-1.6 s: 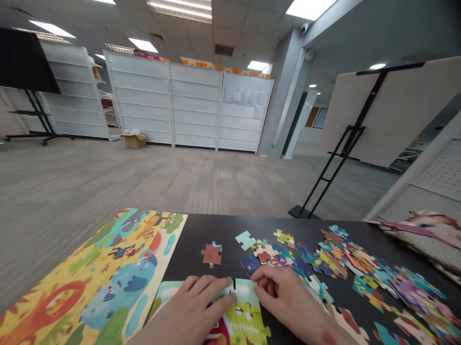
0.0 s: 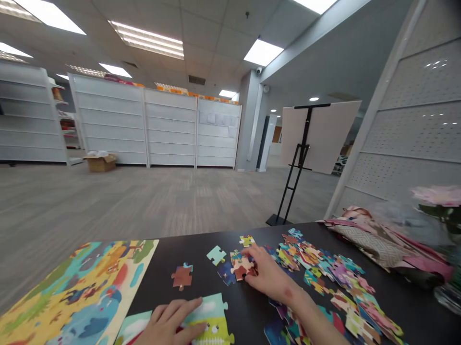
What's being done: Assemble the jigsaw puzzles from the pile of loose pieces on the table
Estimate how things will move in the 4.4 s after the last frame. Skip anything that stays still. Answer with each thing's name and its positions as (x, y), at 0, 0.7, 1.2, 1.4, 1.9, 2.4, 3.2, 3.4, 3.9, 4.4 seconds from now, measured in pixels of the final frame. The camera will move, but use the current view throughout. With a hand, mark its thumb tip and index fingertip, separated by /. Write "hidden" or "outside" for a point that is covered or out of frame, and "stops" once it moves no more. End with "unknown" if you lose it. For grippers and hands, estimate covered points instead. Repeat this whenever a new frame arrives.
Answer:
brown-spotted cow body puzzle piece: (242, 265) (241, 257) outside outside outside outside outside outside outside outside
right hand: (253, 277)/(241, 257) (248, 252)/(246, 249) outside/(243, 338) outside/(246, 333) outside/(251, 337) outside/(243, 341) outside/(238, 335) outside/(239, 320) outside outside

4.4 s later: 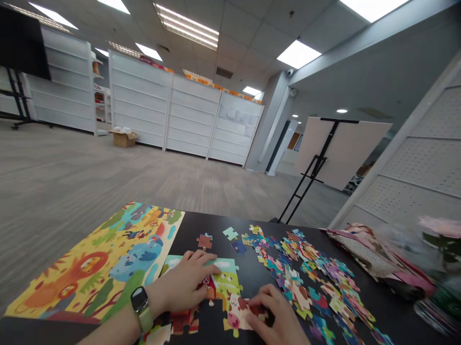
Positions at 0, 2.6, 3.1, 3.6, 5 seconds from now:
cream and brown cow leg puzzle piece: (300, 296) hidden hidden outside outside

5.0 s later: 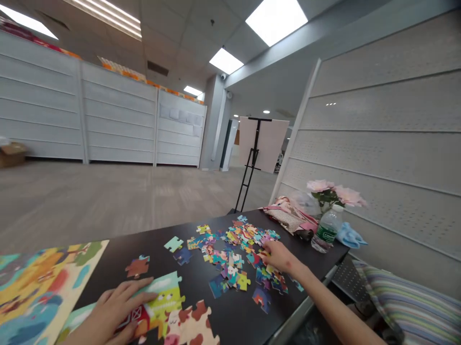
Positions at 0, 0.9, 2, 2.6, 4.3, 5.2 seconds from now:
cow rump puzzle piece with yellow edge: (264, 254) (219, 272) (216, 304) (215, 300) stops
farmer puzzle piece: hidden hidden hidden hidden (214, 255) (204, 256)
right hand: (259, 254)/(263, 254) (215, 264)/(219, 262) (218, 306)/(209, 298) (230, 283)/(221, 286) (216, 256)/(215, 253) (210, 261)/(209, 256)

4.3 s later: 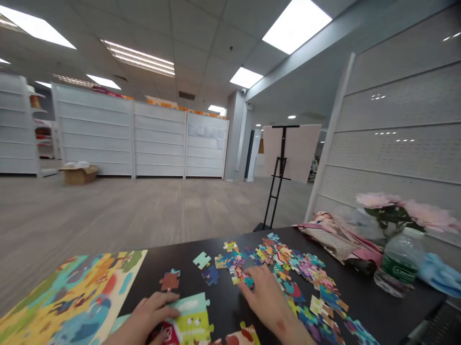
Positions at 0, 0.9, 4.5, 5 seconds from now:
farmer puzzle piece: (243, 279) (233, 279) hidden hidden
yellow-green and brown puzzle piece: hidden hidden (283, 281) (250, 266)
right hand: (246, 281)/(245, 277) (240, 286)/(239, 280) (279, 275)/(275, 276) (259, 275)/(256, 268)

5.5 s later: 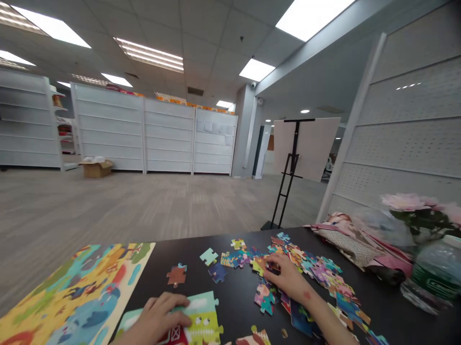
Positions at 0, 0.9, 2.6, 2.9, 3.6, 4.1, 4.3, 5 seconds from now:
yellow-green and brown puzzle piece: (259, 265) outside outside outside outside outside outside outside
left hand: outside/(192, 325) outside/(181, 315) outside/(180, 316) outside/(179, 317) (165, 342)/(178, 318) (167, 325)/(178, 310) stops
right hand: (265, 271)/(263, 264) outside outside unknown

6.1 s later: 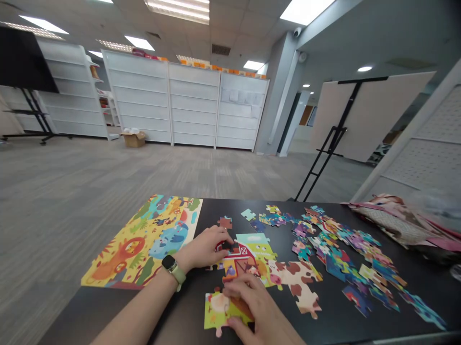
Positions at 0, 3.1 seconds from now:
yellow-green and brown puzzle piece: (241, 308) (227, 288)
lime green puzzle piece with white animal: (217, 310) (208, 291)
left hand: (227, 254)/(234, 247) (223, 333)/(214, 335)
right hand: (238, 322)/(223, 295) (237, 299)/(235, 306)

